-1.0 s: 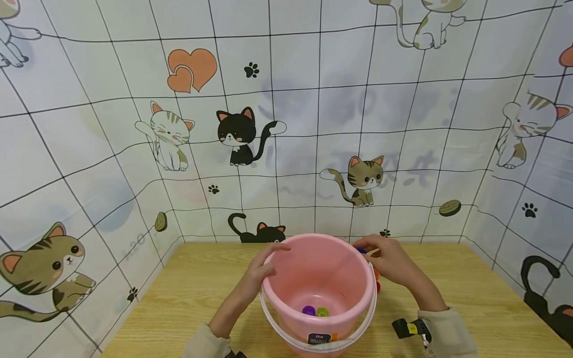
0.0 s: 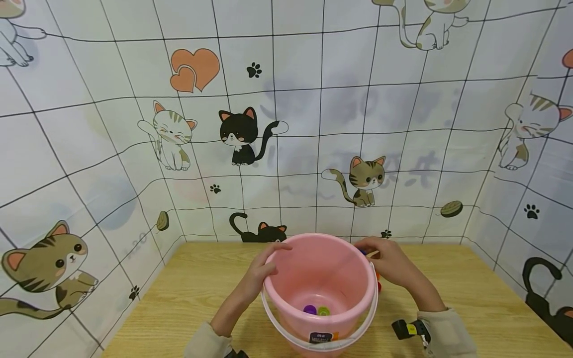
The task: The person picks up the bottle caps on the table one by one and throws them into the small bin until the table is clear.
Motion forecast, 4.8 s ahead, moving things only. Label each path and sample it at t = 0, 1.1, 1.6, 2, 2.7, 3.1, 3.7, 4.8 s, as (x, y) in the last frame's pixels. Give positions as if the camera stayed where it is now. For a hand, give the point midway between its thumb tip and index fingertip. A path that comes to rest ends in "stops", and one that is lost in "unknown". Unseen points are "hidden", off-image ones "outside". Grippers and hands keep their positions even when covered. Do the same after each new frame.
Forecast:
blue bottle cap: (364, 251) (371, 244) (375, 239) (374, 238) (368, 241) (363, 244) (360, 246) (358, 247)
right hand: (358, 254) (370, 244) (374, 240) (373, 239) (367, 242) (362, 245) (359, 247) (358, 248)

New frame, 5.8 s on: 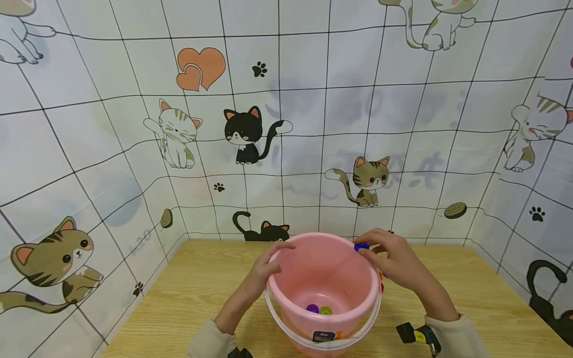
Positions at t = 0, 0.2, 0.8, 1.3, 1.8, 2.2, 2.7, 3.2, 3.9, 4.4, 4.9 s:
blue bottle cap: (362, 247) (361, 247) (359, 246) (359, 245) (359, 245) (358, 246) (358, 245) (359, 245) (357, 246) (348, 244) (334, 237)
right hand: (360, 248) (360, 248) (360, 248) (359, 248) (359, 247) (358, 247) (358, 247) (358, 247) (357, 248) (346, 248) (332, 242)

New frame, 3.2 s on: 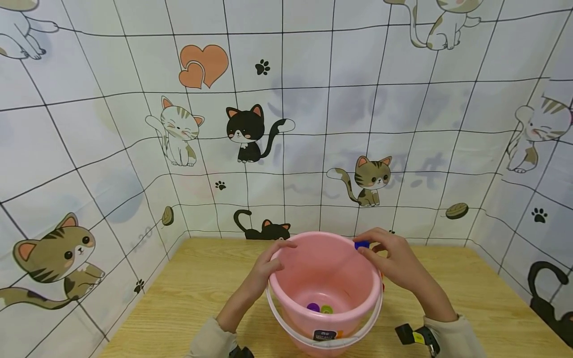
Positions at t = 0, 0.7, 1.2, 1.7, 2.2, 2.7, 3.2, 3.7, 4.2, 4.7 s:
blue bottle cap: (362, 245) (361, 246) (352, 244) (337, 237) (338, 237) (339, 238) (339, 235) (323, 298) stops
right hand: (360, 246) (359, 248) (348, 247) (334, 241) (335, 242) (339, 242) (340, 238) (345, 241) (372, 244) (387, 262)

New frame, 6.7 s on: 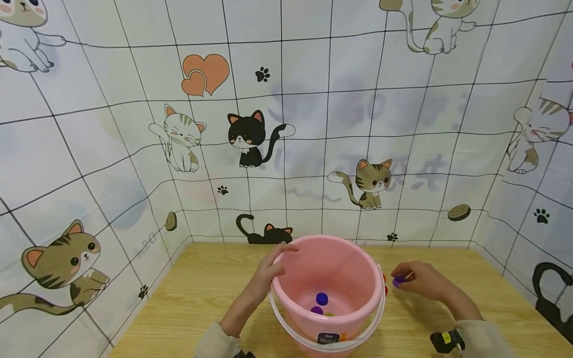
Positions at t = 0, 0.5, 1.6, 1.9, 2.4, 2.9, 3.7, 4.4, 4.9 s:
purple bottle cap: (398, 281) (389, 276) (389, 268) (389, 267) (388, 267) (391, 265) (379, 246) (357, 228) (352, 230)
right hand: (398, 283) (386, 277) (385, 269) (385, 269) (384, 269) (388, 265) (378, 248) (356, 231) (350, 233)

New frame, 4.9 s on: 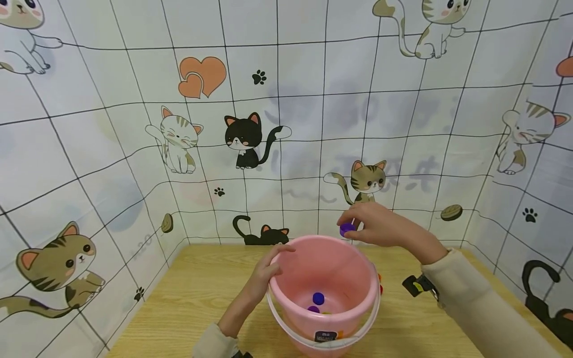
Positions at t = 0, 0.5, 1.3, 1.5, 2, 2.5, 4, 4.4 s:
purple bottle cap: (347, 230) (340, 235) (335, 239) (336, 239) (338, 311) stops
right hand: (345, 233) (340, 240) (336, 243) (337, 244) (342, 244) (357, 238) unknown

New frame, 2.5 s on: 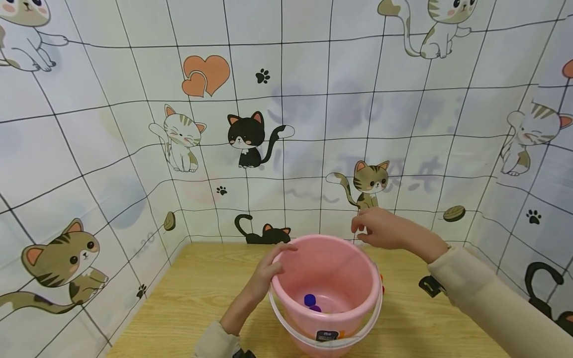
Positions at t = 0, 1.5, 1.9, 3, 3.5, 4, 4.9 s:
orange bottle cap: (381, 277) hidden hidden (393, 286) stops

